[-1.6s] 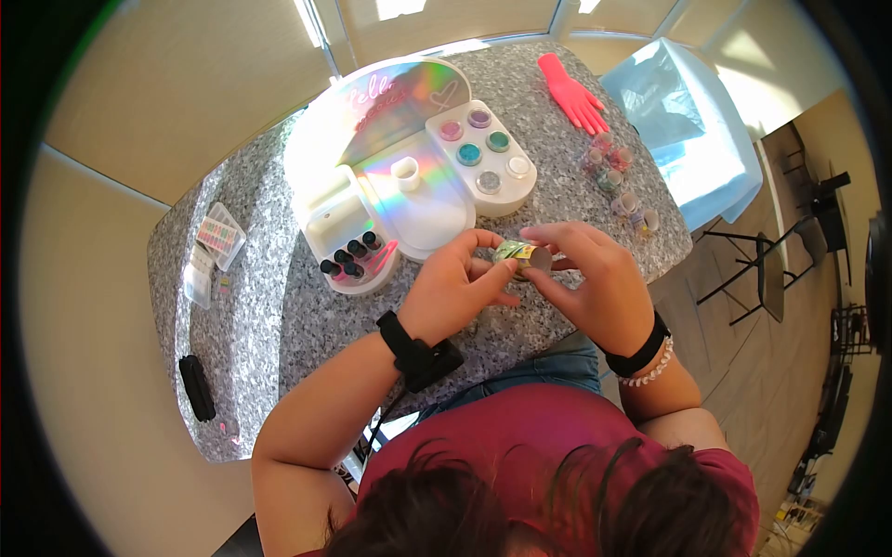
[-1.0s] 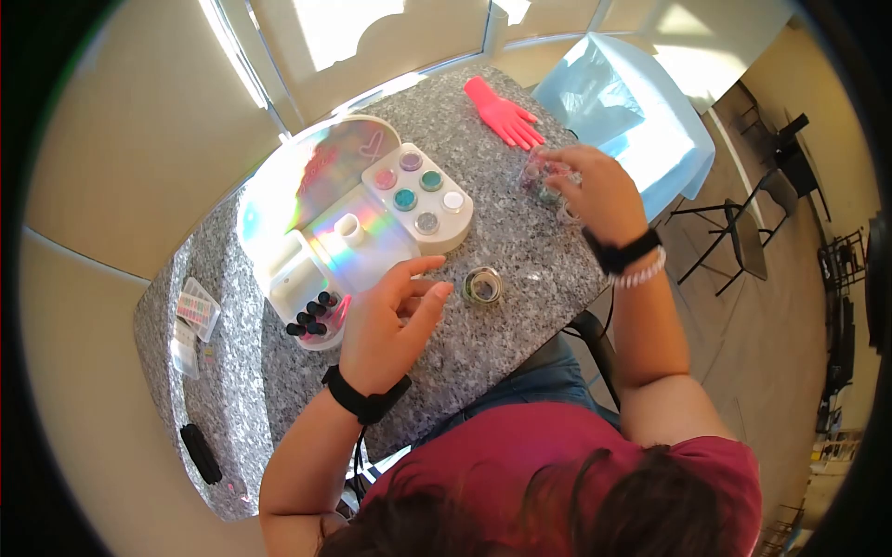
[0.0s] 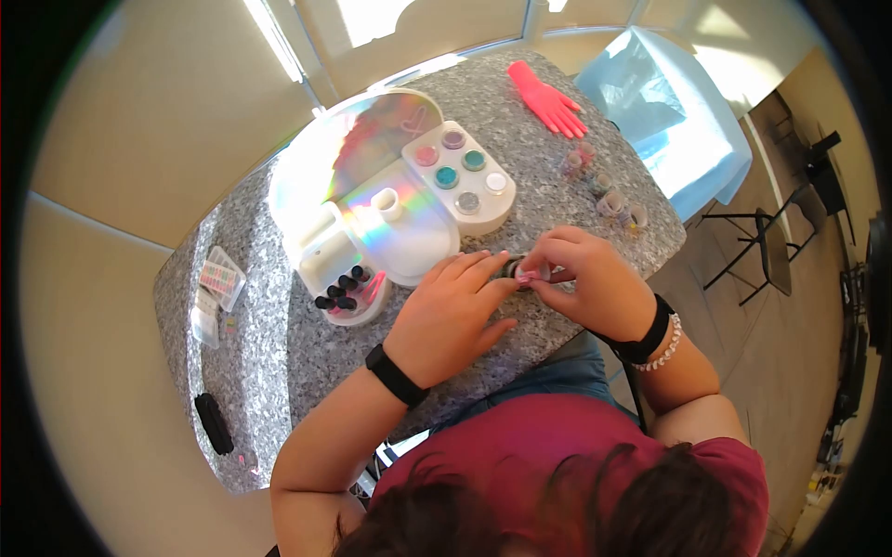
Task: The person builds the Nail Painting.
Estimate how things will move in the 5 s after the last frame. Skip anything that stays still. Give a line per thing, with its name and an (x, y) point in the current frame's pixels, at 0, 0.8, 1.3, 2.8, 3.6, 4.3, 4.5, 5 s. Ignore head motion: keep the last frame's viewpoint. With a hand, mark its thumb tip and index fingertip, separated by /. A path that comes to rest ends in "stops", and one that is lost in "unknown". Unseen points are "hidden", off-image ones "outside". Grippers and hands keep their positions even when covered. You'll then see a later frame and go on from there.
bright pink patterned nail foil strip: (527, 277) (544, 278) (530, 277) (502, 279) (504, 254) (474, 267) (485, 269) (470, 310)
left hand: (508, 318)/(518, 278) (511, 320)/(518, 278) (509, 319)/(516, 279) (506, 310)/(512, 244) (485, 280)/(482, 246) (474, 273)/(477, 238) (492, 291)/(484, 254) (509, 326)/(500, 271)
right hand: (537, 280)/(536, 269) (537, 286)/(538, 272) (535, 286)/(536, 262) (522, 273)/(510, 228) (544, 248)/(541, 241) (498, 307)/(499, 296) (503, 301)/(505, 277) (499, 303)/(508, 293)

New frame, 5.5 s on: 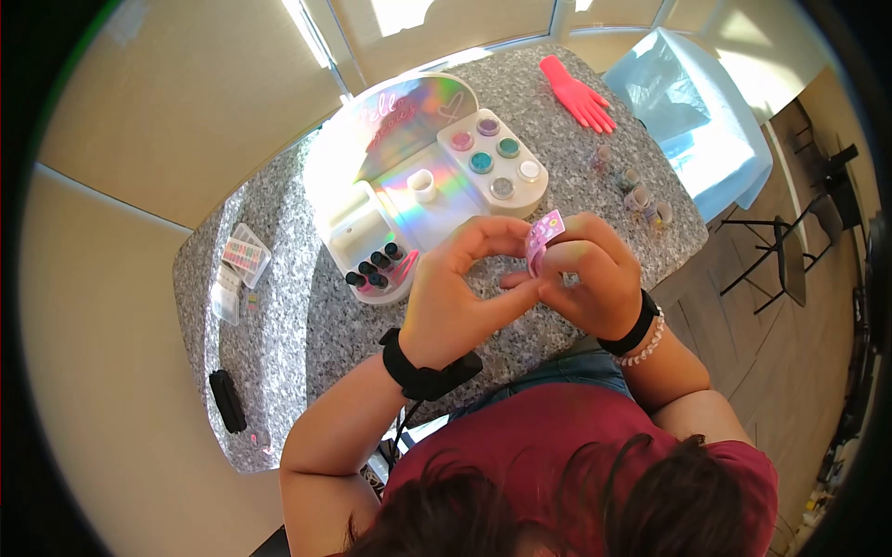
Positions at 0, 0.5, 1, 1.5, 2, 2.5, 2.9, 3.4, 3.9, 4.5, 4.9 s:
green-gold nail foil roll: (547, 254) (547, 254) (547, 254) (547, 254) (547, 254) (547, 254) (547, 254) (528, 249) (520, 246) (520, 252) (535, 262)
bright pink patterned nail foil strip: (542, 238) (541, 265) (536, 261) (559, 250) (554, 253) (549, 250) (549, 245) (539, 252) (528, 257) (522, 258) (535, 269)
left hand: (543, 286)/(525, 225) (529, 275)/(530, 232) (516, 254)/(527, 225) (513, 242)/(519, 226) (523, 257)/(527, 242) (531, 273)/(532, 258) (533, 276)/(532, 259) (523, 266)/(512, 234) (527, 266)/(520, 221) (521, 259)/(520, 223) (529, 275)/(533, 238)
right hand: (524, 274)/(547, 263) (557, 263)/(545, 240) (544, 287)/(548, 249) (571, 250)/(566, 233) (564, 253)/(561, 243) (559, 259)/(560, 242) (558, 263)/(567, 248) (552, 267)/(557, 260) (548, 276)/(553, 252) (579, 267)/(585, 233) (589, 255)/(599, 226)

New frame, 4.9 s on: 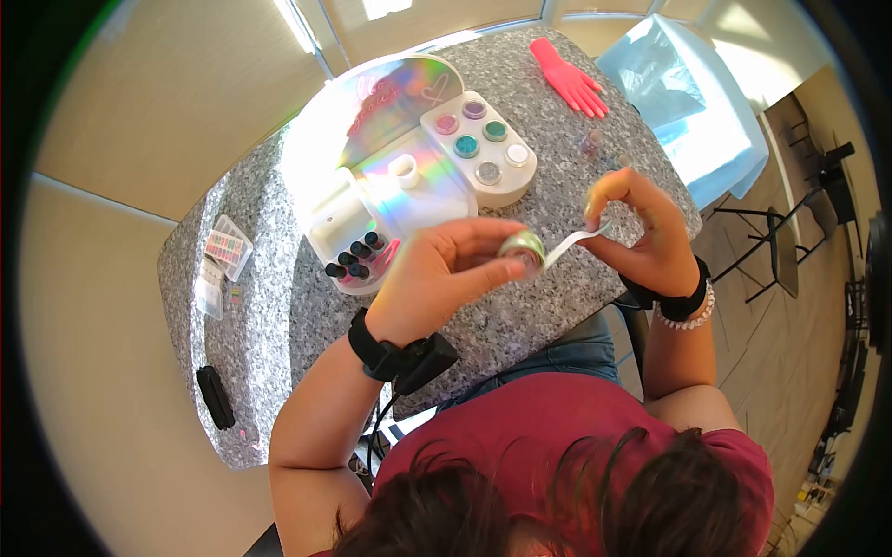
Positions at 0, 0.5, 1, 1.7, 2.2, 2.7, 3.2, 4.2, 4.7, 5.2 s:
green-gold nail foil roll: (523, 252) (521, 281) (323, 192) (339, 235) stops
bright pink patterned nail foil strip: (523, 259) (528, 289) hidden hidden hidden hidden hidden hidden hidden hidden
lilac dotted nail foil roll: hidden hidden hidden (661, 201) (666, 188) (546, 244) (528, 248) (526, 248) (514, 244) (525, 251)
white floral nail foil roll: (631, 185) (631, 185) (631, 185) (631, 185) (631, 185) (631, 185) (631, 185) (635, 187) (543, 249) (526, 253)
left hand: (516, 266)/(520, 226) (527, 291)/(522, 237) (321, 216)/(302, 203) (294, 206)/(301, 189) (543, 239)/(545, 221) (523, 234)/(529, 233) (533, 263)/(534, 236) (518, 238)/(521, 226) (514, 236)/(516, 229) (521, 246)/(521, 226)
right hand: (580, 244)/(591, 215) (552, 262)/(530, 229) (605, 220)/(597, 185) (655, 207)/(664, 179) (658, 209)/(662, 172) (563, 277)/(538, 266) (545, 272)/(567, 182) (629, 192)/(647, 162) (554, 263)/(556, 232) (539, 270)/(548, 206)

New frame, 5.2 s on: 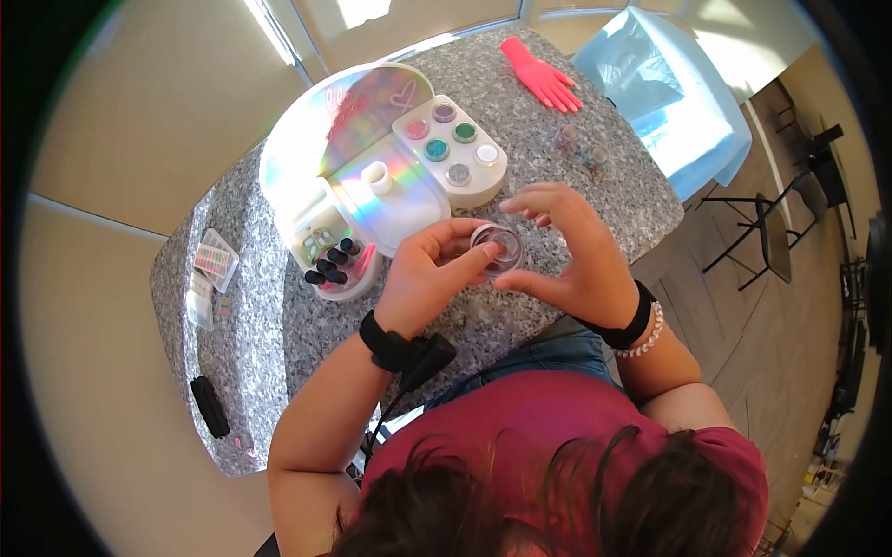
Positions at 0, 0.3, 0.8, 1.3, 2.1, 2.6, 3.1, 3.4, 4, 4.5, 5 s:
lilac dotted nail foil roll: (496, 249) (498, 241) (487, 245) (476, 241) (479, 232) (469, 232) (472, 232) (471, 232) (478, 233) (498, 231) (492, 236)
dark green patterned nail foil roll: (591, 159) (591, 159) (591, 159) (591, 159) (554, 169) (489, 235) stops
pale pink nail foil strip: (566, 141) (566, 141) (566, 141) (566, 141) (566, 141) (566, 141) (566, 141) (566, 141) (566, 141) (566, 141) (547, 145)
left hand: (491, 244)/(492, 225) (489, 249)/(486, 215) (501, 264)/(480, 206) (485, 246)/(447, 187) (471, 225)/(446, 193) (469, 226)/(443, 198) (474, 231)/(452, 201) (482, 236)/(457, 197) (482, 238)/(459, 197) (484, 241)/(471, 208) (470, 228)/(466, 200)
right hand: (507, 266)/(512, 202) (510, 254)/(517, 202) (505, 244)/(519, 189) (490, 263)/(495, 216) (553, 175)/(552, 159) (498, 245)/(494, 227) (503, 248)/(505, 232) (494, 247)/(501, 205) (504, 237)/(510, 180) (512, 228)/(521, 204) (550, 152)/(552, 129)

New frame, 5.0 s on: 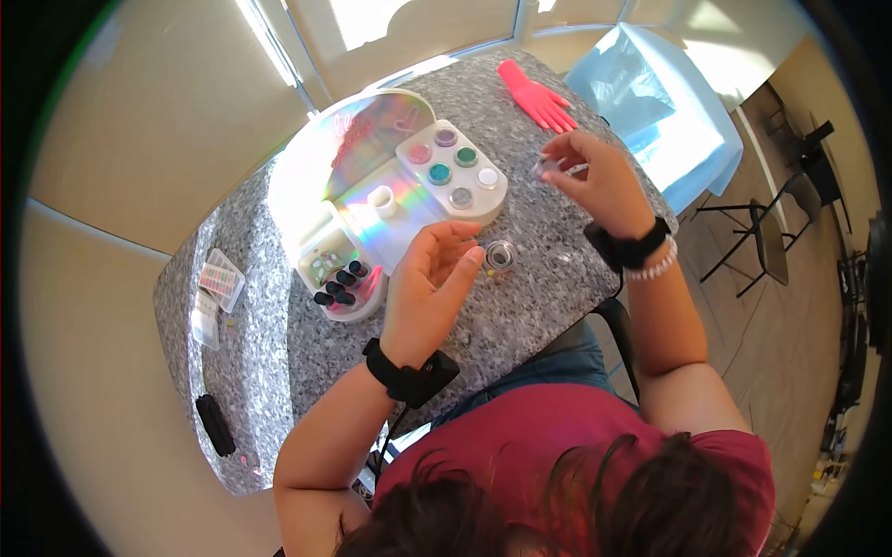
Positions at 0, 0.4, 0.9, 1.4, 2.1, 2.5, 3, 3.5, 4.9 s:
lilac dotted nail foil roll: (499, 255) (499, 255) (499, 255) (499, 255) (499, 255) (499, 255) (499, 255) (494, 257) (392, 232)
pale pink nail foil strip: (545, 167) (473, 254) (469, 249) (425, 235) (496, 285) (502, 252) (502, 257) (498, 254) hidden
left hand: (475, 249)/(470, 223) (476, 247)/(477, 233) (444, 226)/(453, 210) (442, 226)/(440, 203) (504, 298)/(472, 211) (465, 241)/(466, 202) (453, 230)/(471, 218) (475, 253)/(471, 227) (277, 258)/(275, 237)
right hand: (548, 174)/(549, 151) (488, 267)/(484, 231) (507, 261)/(510, 243) (472, 311)/(460, 249) (517, 279)/(493, 273) (518, 260)/(519, 245) (517, 254)/(514, 245) (511, 256)/(511, 246) (410, 246)/(421, 229)

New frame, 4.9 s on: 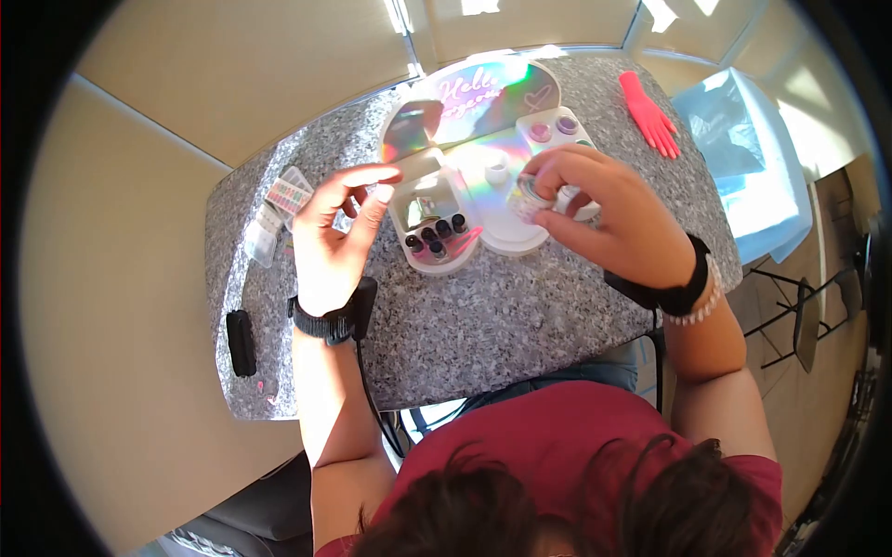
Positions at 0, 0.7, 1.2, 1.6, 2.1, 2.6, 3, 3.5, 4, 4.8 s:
lilac dotted nail foil roll: (531, 196) (426, 206) (428, 201) (437, 202) stops
clear plastic box of press-on nails: (290, 194) (290, 194) (290, 194) (290, 194) (297, 189) (310, 201) (323, 208) (379, 134) (414, 142) (403, 144)
left hand: (386, 187)/(390, 165) (404, 224)/(403, 210) (408, 222)/(394, 198) (295, 199)/(276, 187) (314, 219)/(281, 151) (323, 238)/(285, 152) (299, 244)/(279, 146) (384, 179)/(368, 75) (387, 156)/(396, 92) (375, 135)/(376, 107)
right hand: (540, 216)/(555, 204) (438, 208)/(439, 197) (444, 205)/(439, 199) (472, 155)/(472, 155) (614, 103)/(596, 94) (604, 113)/(588, 109) stops

